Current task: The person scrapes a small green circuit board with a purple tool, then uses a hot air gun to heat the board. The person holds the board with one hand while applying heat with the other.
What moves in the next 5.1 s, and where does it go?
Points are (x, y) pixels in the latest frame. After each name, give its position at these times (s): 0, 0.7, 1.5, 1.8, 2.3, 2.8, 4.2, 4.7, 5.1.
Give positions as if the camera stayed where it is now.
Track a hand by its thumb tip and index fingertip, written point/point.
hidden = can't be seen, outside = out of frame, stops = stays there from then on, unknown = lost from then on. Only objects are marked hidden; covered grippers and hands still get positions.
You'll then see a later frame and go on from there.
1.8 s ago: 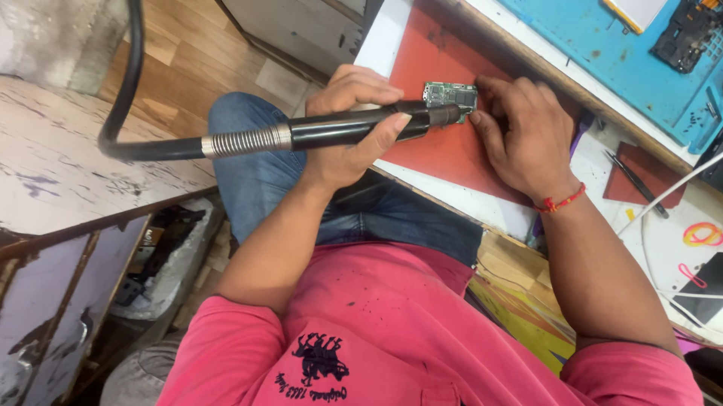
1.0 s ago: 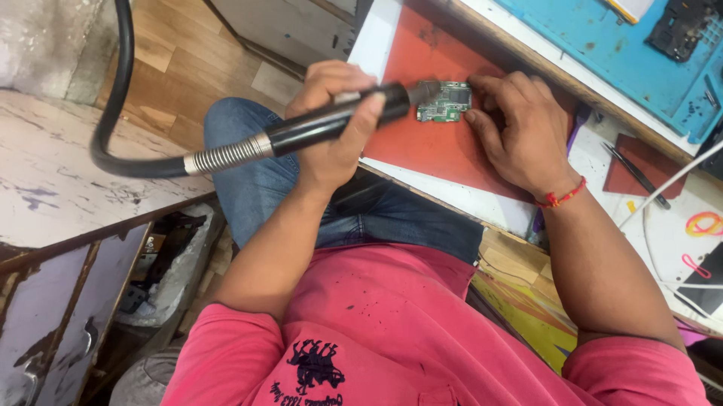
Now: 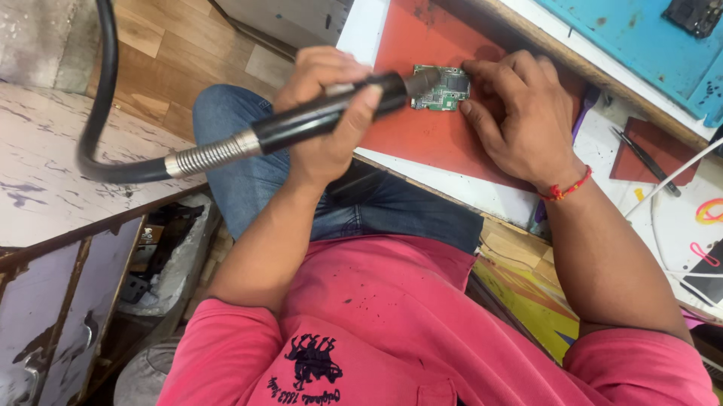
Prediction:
black hot air gun with hose: (328, 114) (330, 119) (316, 105) (330, 115) (322, 128) (316, 116) (337, 126) (338, 129) (348, 127)
left hand: (380, 95)/(366, 80) (376, 102)/(364, 84) (364, 90)/(355, 80) (369, 85)/(357, 75) (362, 95)/(349, 83) (365, 98)/(351, 83) (384, 107)/(365, 87) (388, 115)/(366, 92) (391, 115)/(366, 95)
right hand: (468, 102)/(472, 72) (474, 97)/(475, 69) (464, 114)/(475, 70) (453, 112)/(474, 65) (460, 116)/(477, 68) (467, 112)/(479, 74) (461, 114)/(478, 73) (461, 101)/(465, 66) (462, 104)/(466, 76)

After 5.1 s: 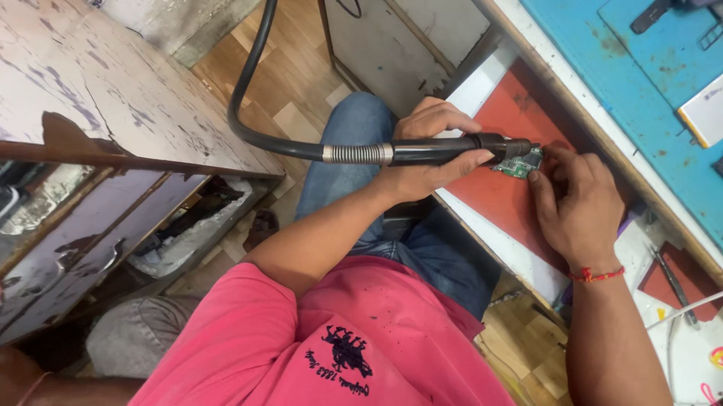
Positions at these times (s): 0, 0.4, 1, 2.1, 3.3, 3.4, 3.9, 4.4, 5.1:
black hot air gun with hose: (443, 150) (449, 155) (437, 149) (435, 136) (442, 121) (443, 131) (433, 130) (429, 120) (441, 125)
small green circuit board: (519, 159) (517, 155) (513, 153) (516, 148) (525, 135) (525, 138) (527, 138) (530, 133) (524, 142)
left hand: (484, 155)/(470, 131) (487, 162)/(475, 137) (477, 159)/(467, 137) (477, 140)/(465, 122) (484, 122)/(473, 101) (486, 130)/(475, 110) (484, 134)/(473, 113) (472, 126)/(463, 108) (487, 130)/(478, 109)
right hand: (535, 174)/(548, 153) (534, 174)/(544, 151) (533, 176)/(545, 153) (535, 167)/(548, 145) (548, 160)/(559, 141) (548, 160)/(559, 139) (553, 156)/(563, 136) (560, 158)/(566, 137) (551, 166)/(560, 141)

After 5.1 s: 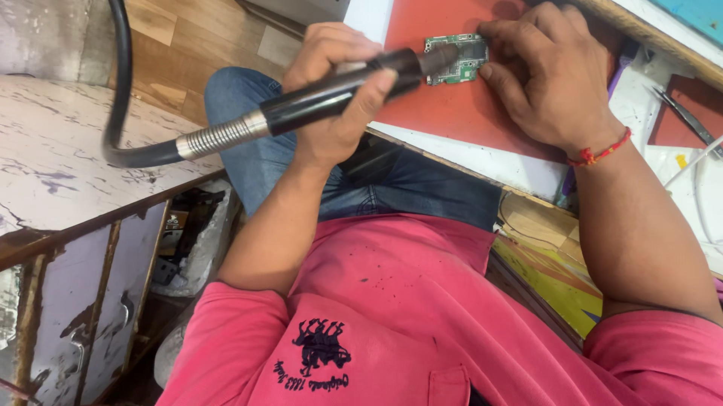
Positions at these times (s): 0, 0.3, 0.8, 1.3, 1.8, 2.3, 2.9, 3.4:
black hot air gun with hose: (341, 94) (328, 87) (333, 80) (326, 78) (320, 91) (330, 93) (420, 117) hidden
small green circuit board: (455, 58) (455, 63) (456, 57) (461, 55) (456, 61) (458, 61) (440, 91) (440, 91)
left hand: (394, 74)/(373, 53) (388, 70)/(368, 53) (391, 71)/(369, 51) (379, 59)/(364, 49) (373, 67)/(358, 49) (384, 78)/(367, 62) (353, 127)/(366, 113) unknown
right hand: (496, 71)/(493, 38) (496, 74)/(495, 43) (499, 72)/(500, 40) (504, 73)/(505, 42) (494, 71)/(496, 37) (491, 76)/(497, 37) (479, 113)/(496, 47) (487, 147)/(494, 122)

